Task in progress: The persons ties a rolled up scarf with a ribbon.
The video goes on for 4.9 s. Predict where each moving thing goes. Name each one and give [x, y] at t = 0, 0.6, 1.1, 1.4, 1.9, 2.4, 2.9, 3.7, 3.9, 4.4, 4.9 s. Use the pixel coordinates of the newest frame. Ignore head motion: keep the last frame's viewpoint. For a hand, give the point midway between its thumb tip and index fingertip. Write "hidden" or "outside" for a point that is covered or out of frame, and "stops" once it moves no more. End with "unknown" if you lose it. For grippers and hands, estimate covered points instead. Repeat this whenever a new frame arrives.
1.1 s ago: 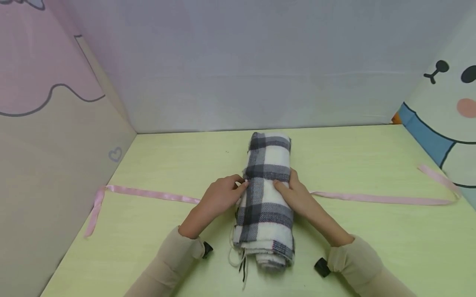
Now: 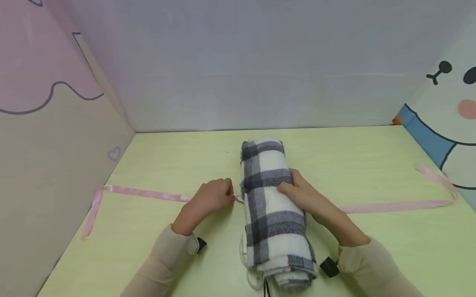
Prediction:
pink satin ribbon: hidden [239, 193] [234, 189] [234, 189] [234, 186] [230, 190] [227, 195] [227, 192] [226, 191] [227, 190] [228, 187]

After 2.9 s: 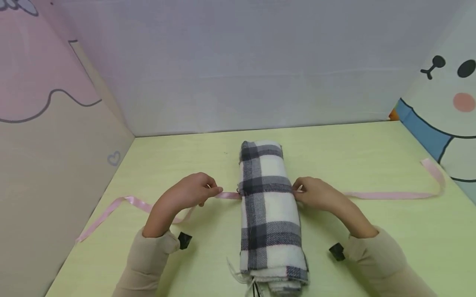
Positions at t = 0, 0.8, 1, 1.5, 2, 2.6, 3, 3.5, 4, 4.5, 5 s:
pink satin ribbon: [230, 196] [230, 192] [229, 191] [230, 190] [231, 187] [286, 172] [277, 168] [273, 163] [276, 163] [276, 167] [272, 169]
left hand: [219, 194] [215, 191] [214, 189] [214, 187] [223, 184] [242, 178] [261, 181] [267, 170] [273, 163] stops
right hand: [292, 192] [298, 193] [302, 190] [303, 186] [301, 180] [288, 170] [275, 164] [272, 161] [277, 156] [277, 156] [279, 149]

